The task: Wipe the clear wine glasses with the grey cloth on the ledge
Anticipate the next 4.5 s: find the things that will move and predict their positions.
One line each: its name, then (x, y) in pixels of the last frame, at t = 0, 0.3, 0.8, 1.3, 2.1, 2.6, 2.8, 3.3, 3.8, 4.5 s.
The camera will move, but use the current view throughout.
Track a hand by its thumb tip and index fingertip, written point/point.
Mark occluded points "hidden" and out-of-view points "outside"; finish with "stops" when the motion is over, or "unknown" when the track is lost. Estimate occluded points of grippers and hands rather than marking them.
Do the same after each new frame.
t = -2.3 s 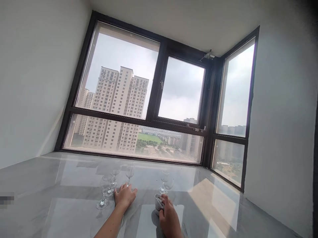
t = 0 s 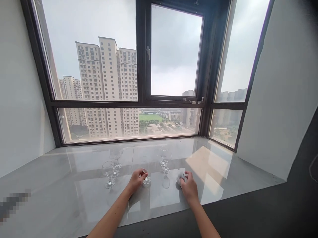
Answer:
grey cloth: (181, 177) (183, 176) (184, 175) (185, 176) (160, 187) (163, 184) (163, 184) (161, 185) (129, 189) (136, 188)
clear wine glass: (108, 174) (108, 174) (108, 174) (112, 174) (109, 174) (112, 175) (114, 174) (114, 174) (121, 179) (132, 186)
clear wine glass: (147, 177) (149, 178) (168, 176) stops
left hand: (148, 173)/(147, 176) (152, 177)/(150, 178) (170, 179)/(170, 177) (121, 184)/(121, 182) (111, 181)/(113, 182) (112, 182)/(114, 184) stops
right hand: (182, 178)/(183, 172) (183, 177)/(184, 172) (186, 175)/(188, 172) (187, 176)/(190, 173) (166, 190)/(163, 182) (170, 186)/(169, 180) (169, 186)/(168, 179) (165, 186)/(163, 180) (135, 192)/(131, 182) (141, 187)/(143, 176)

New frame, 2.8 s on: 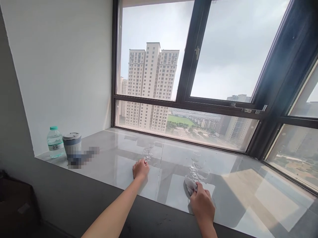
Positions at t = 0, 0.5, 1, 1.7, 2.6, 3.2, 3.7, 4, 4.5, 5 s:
grey cloth: (191, 185) (188, 185) (160, 174) (164, 176) (157, 179) (150, 175) (160, 170) (167, 167) (172, 164) (168, 170)
clear wine glass: (147, 157) (147, 158) (152, 164) (161, 173) (156, 176) (156, 164) (169, 160) (178, 160) (183, 158) (182, 158)
right hand: (198, 191)/(196, 184) (193, 188)/(192, 182) (164, 179)/(162, 170) (169, 178)/(171, 169) (163, 183)/(159, 170) (156, 182)/(152, 166) (163, 174)/(163, 164) (169, 170)/(172, 161) (173, 167)/(178, 160) (173, 175)/(175, 164)

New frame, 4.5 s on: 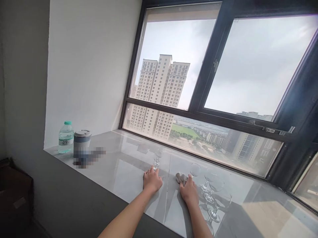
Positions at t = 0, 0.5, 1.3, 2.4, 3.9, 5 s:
grey cloth: (181, 178) (177, 185) (176, 186) (183, 183) (165, 185) (178, 186)
clear wine glass: (156, 163) (157, 162) (160, 168) (176, 182) (165, 182) (189, 182)
left hand: (158, 178)/(158, 170) (160, 179)/(158, 173) (158, 175)/(158, 167) (165, 181)/(167, 182) (166, 185)/(167, 186) (156, 168)/(158, 167)
right hand: (183, 183)/(188, 175) (183, 192)/(185, 179) (180, 190)/(181, 179) (187, 185)/(192, 179) (172, 196)/(167, 176) (184, 197)/(183, 180)

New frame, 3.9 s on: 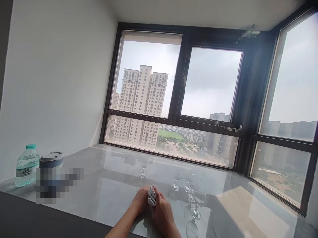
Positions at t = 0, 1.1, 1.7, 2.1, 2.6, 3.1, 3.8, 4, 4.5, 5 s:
grey cloth: (152, 196) (164, 194) (169, 190) (169, 189) (162, 193) (161, 191) (165, 190) (164, 190) (197, 214) (215, 204)
clear wine glass: (151, 193) (173, 187) (177, 186) stops
clear wine glass: (144, 168) (144, 168) (144, 167) (144, 169) (146, 174) (154, 179) (154, 178) (158, 184) (154, 184) (157, 188)
left hand: (153, 195)/(154, 196) (142, 180)/(144, 178) (145, 179)/(146, 174) (145, 178)/(146, 178) (144, 180)/(145, 178) (150, 184)/(151, 189) (152, 184)/(152, 190) (155, 185)/(154, 193) (158, 190)/(154, 194) (158, 192)/(155, 197)
right hand: (159, 206)/(153, 186) (170, 203)/(168, 186) (173, 201)/(172, 186) (173, 200)/(172, 186) (169, 203)/(166, 187) (166, 201)/(165, 185) (169, 195)/(170, 185) (166, 196)/(168, 184) (199, 219)/(204, 208) (223, 212)/(228, 202)

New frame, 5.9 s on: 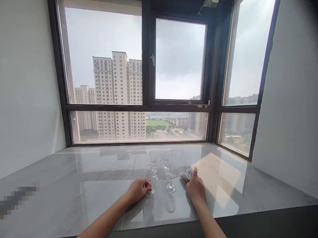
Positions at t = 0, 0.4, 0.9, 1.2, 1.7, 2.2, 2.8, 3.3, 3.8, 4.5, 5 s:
clear wine glass: (154, 161) (154, 161) (154, 161) (154, 161) (154, 161) (154, 161) (154, 161) (149, 169) (97, 185) (97, 181) (97, 181)
clear wine glass: (155, 169) (155, 169) (155, 169) (155, 170) (132, 172) (103, 169) stops
clear wine glass: (149, 180) (116, 165) (110, 162) stops
clear wine glass: (170, 179) (170, 179) (170, 179) (170, 179) (170, 179) (170, 179) (170, 179) (170, 179) (170, 179) (170, 179) (158, 181)
left hand: (150, 189)/(150, 190) (117, 172)/(117, 175) (112, 170)/(111, 171) (152, 190)/(154, 181) (138, 195)/(139, 187) (110, 184)/(110, 180) (147, 181)/(147, 175) (151, 187)/(154, 182) (97, 209)/(104, 197) (160, 220)/(166, 202) (162, 200)/(164, 189)

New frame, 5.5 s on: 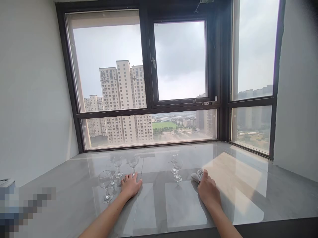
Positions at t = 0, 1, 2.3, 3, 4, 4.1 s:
clear wine glass: (174, 163) (174, 163) (174, 164) (148, 192) (153, 174) (152, 175)
clear wine glass: (177, 171) (168, 174) (128, 175) stops
left hand: (140, 180)/(137, 174) (173, 197)/(172, 185) (178, 178)/(175, 168) (152, 208)/(154, 204) (157, 188)/(159, 189) (155, 189)/(158, 190)

